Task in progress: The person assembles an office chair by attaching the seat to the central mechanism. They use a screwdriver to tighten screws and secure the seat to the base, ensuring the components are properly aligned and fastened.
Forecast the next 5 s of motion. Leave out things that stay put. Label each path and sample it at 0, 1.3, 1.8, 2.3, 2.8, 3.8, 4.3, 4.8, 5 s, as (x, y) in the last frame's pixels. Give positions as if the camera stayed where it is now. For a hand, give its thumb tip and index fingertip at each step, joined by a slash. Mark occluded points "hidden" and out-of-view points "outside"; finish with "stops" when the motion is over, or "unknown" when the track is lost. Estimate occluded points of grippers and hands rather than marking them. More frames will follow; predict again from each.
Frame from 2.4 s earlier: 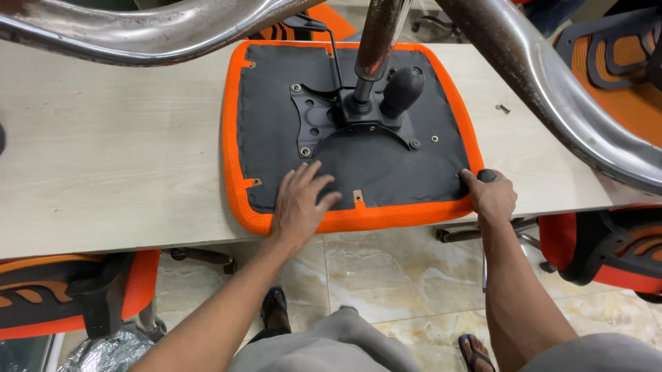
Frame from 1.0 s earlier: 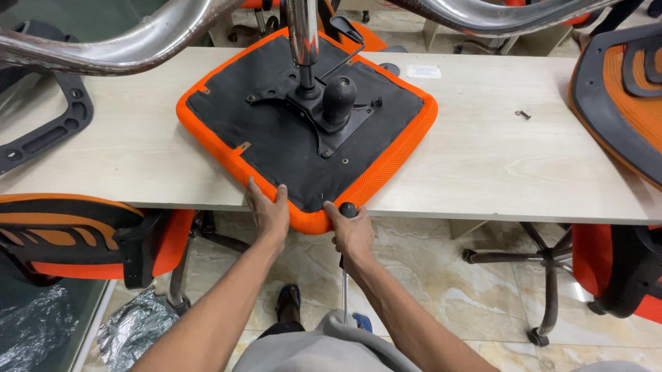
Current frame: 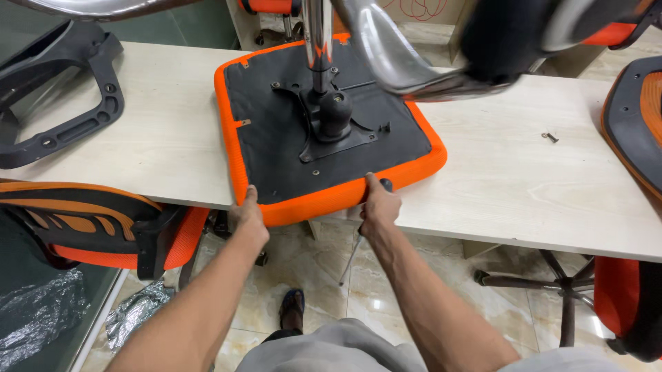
orange office chair seat with mechanism and chrome base: (324, 126) (299, 122) (290, 124) (313, 120) stops
black-handled screwdriver: (365, 227) (374, 247) (390, 191) (430, 180) (521, 160) (521, 160) (521, 160) (525, 164) (507, 163)
small dark bolt: (385, 128) (385, 128) (385, 128) (340, 156) (355, 148) (358, 143) (358, 148) (410, 154) (406, 152)
left hand: (253, 189)/(247, 199) (231, 166)/(218, 193) (337, 172)/(327, 147) (341, 161)/(340, 153) (353, 152)/(349, 152) (358, 146)/(353, 141) (364, 154)/(357, 149) (417, 160)/(413, 158) (412, 156)/(409, 153)
right hand: (369, 173)/(369, 192) (372, 192)/(382, 203) (358, 175)/(374, 153) (387, 164)/(399, 148) (361, 164)/(362, 140) (361, 146)/(354, 144) (457, 151)/(460, 145) (521, 182)/(526, 182) (496, 179)/(501, 179)

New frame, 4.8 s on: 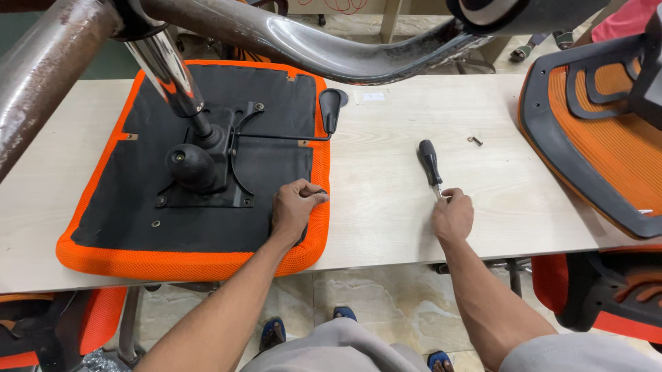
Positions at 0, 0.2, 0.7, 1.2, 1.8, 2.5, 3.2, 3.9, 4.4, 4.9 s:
black-handled screwdriver: (437, 185) (419, 186) (332, 194) (326, 191) stops
small dark bolt: (317, 192) (312, 192) (249, 196) (219, 202) hidden hidden hidden hidden hidden hidden
left hand: (326, 197)/(323, 194) (319, 194)/(317, 190) (267, 192)/(259, 187) (235, 195)/(236, 192) (212, 195)/(223, 197) (219, 197)/(227, 200) stops
right hand: (438, 198)/(443, 196) (415, 197)/(420, 196) (334, 205)/(339, 206) (241, 200)/(230, 184) (254, 199)/(255, 186) (251, 201)/(241, 195) (242, 203)/(247, 193) (254, 208)/(247, 199) (230, 203)/(248, 189) (241, 203)/(247, 193)

